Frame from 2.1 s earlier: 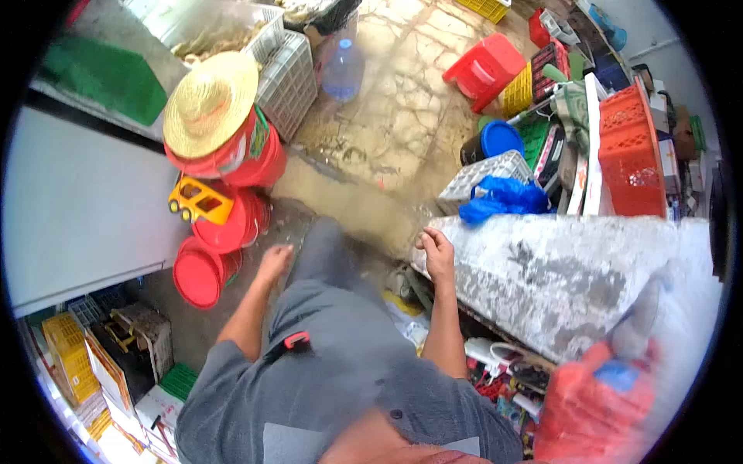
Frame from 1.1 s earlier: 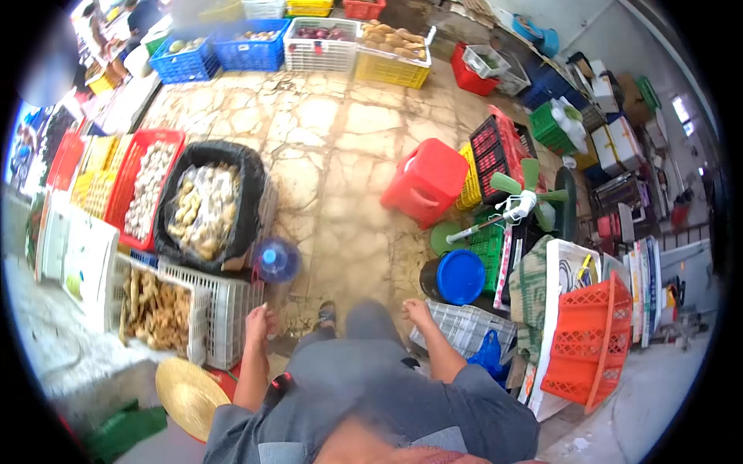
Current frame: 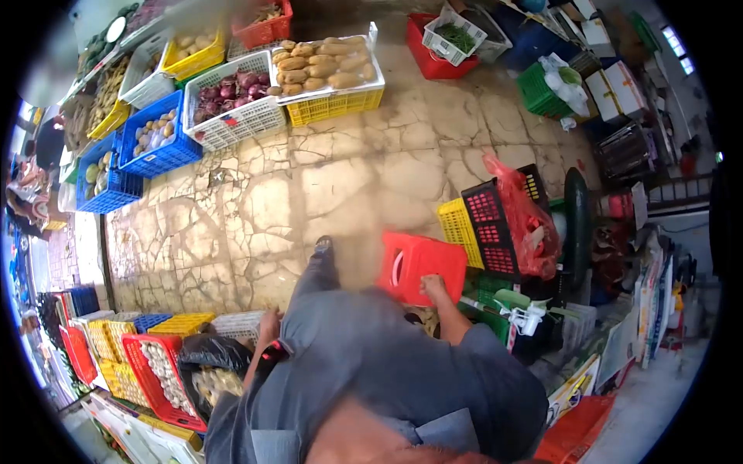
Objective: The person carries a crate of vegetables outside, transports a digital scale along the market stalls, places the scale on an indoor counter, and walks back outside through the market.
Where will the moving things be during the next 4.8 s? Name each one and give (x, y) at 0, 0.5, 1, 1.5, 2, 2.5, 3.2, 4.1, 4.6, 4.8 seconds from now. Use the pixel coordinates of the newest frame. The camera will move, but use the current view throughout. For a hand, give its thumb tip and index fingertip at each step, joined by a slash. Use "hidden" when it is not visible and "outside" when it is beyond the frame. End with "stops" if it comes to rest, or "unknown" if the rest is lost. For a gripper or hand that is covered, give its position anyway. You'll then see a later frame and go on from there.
white plastic crate of green vegetables: (454, 36) (454, 36) (454, 36) (454, 36) (454, 32) (454, 37) (433, 22) (435, 212) (459, 277) (456, 279)
left hand: (283, 314)/(278, 311) (293, 124)/(291, 134) (366, 88)/(362, 97) (391, 7)/(389, 14) (425, 48)/(420, 59) (432, 37)/(429, 47) (418, 95)/(415, 102) (504, 160)/(500, 159) (514, 176)/(510, 172) (476, 185)/(475, 180)
right hand: (421, 276)/(420, 277) (439, 203)/(437, 205) (475, 94)/(473, 97) (477, 72)/(478, 76) (467, 48)/(468, 51) (472, 47)/(472, 50) (479, 34)/(479, 37) (429, 138)/(427, 140) (445, 219)/(440, 224) (382, 191)/(372, 198)

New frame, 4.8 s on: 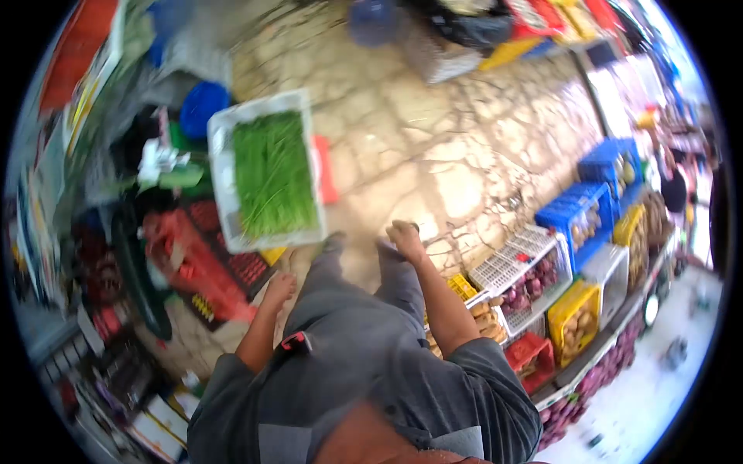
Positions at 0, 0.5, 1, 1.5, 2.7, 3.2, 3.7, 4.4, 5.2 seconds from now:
left hand: (294, 275)/(295, 280) (426, 172)/(421, 181) (502, 76)/(501, 81) (584, 68)/(583, 70) unknown
right hand: (390, 231)/(394, 222) (538, 209)/(536, 206) (609, 158)/(603, 157) (637, 131)/(634, 132) (662, 132)/(659, 133) (660, 126)/(661, 128) (663, 111)/(663, 111) (662, 91)/(661, 92) unknown

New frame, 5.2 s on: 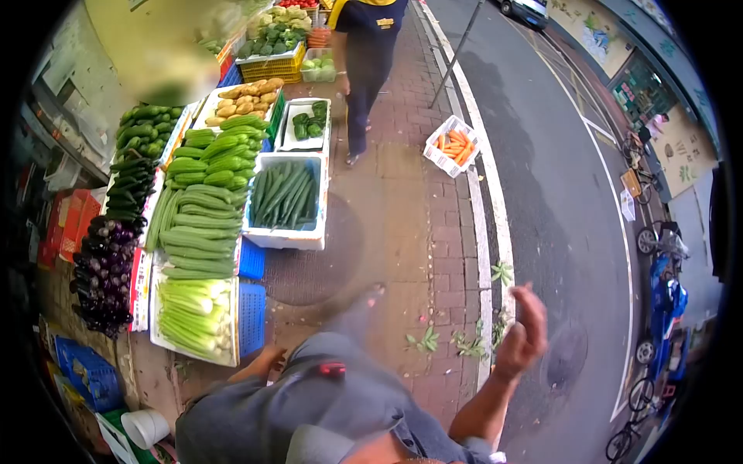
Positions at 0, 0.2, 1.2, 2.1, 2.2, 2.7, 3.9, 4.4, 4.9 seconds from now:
left hand: (287, 347)/(285, 352) (329, 270)/(329, 275) (427, 186)/(423, 193) (426, 145)/(420, 150) (425, 122)/(421, 130) (425, 88)/(423, 96) (388, 27)/(388, 30) (395, 15)/(393, 17) outside
right hand: (518, 323)/(522, 305) (638, 210)/(638, 188) (562, 24)/(550, 22) (487, 74)/(485, 78) (488, 80)/(486, 84) (474, 66)/(473, 70) (441, 36)/(441, 38) (434, 10)/(434, 12) (432, 4)/(431, 5)

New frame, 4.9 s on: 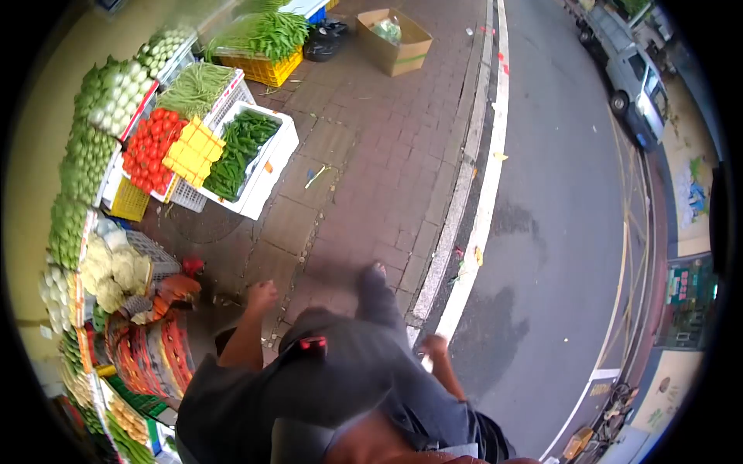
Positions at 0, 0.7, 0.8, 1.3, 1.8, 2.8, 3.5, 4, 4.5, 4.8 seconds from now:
left hand: (272, 284)/(272, 287) (368, 124)/(368, 129) (385, 86)/(384, 91) (431, 67)/(428, 73) (431, 5)/(431, 9) outside outside outside outside outside
right hand: (430, 333)/(426, 336) (496, 163)/(494, 168) (500, 142)/(498, 145) (517, 71)/(516, 74) (502, 31)/(502, 34) outside outside outside outside outside

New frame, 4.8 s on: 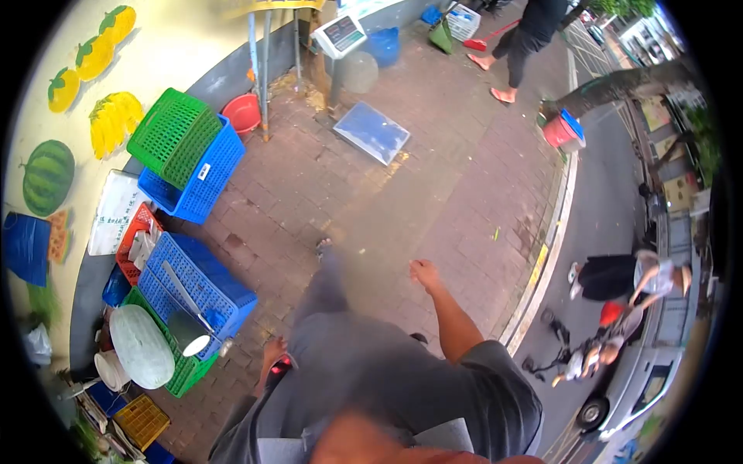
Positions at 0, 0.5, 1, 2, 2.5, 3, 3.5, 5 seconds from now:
digital platform scale: (360, 110) (360, 110) (358, 99) (374, 96) (327, 130) (267, 199) (230, 301) outside
left hand: (278, 339)/(276, 333) (227, 220)/(231, 224) (266, 209)/(272, 218) (279, 203)/(284, 210) (343, 281)/(348, 282) (426, 308)/(427, 302) (415, 428)/(416, 422) outside
right hand: (411, 261)/(411, 266) (371, 121)/(372, 131) (358, 42)/(347, 54) (359, 33)/(345, 45) (309, 76)/(301, 97) (240, 200)/(245, 221) (210, 389)/(223, 391) outside

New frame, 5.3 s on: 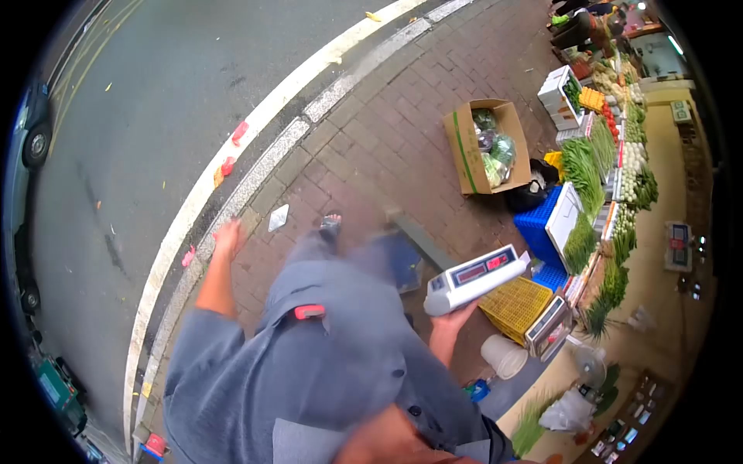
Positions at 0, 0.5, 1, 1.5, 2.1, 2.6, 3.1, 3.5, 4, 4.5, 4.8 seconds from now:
digital platform scale: (450, 271) (485, 125) (494, 42) (505, 18) outside outside outside outside outside outside outside
left hand: (239, 224)/(241, 227) (273, 94)/(272, 100) (325, 5)/(321, 11) outside outside outside outside outside outside outside outside
right hand: (483, 299)/(469, 277) (517, 148)/(500, 133) (520, 55)/(509, 49) (522, 26)/(512, 23) (537, 5)/(529, 4) outside outside outside outside outside outside

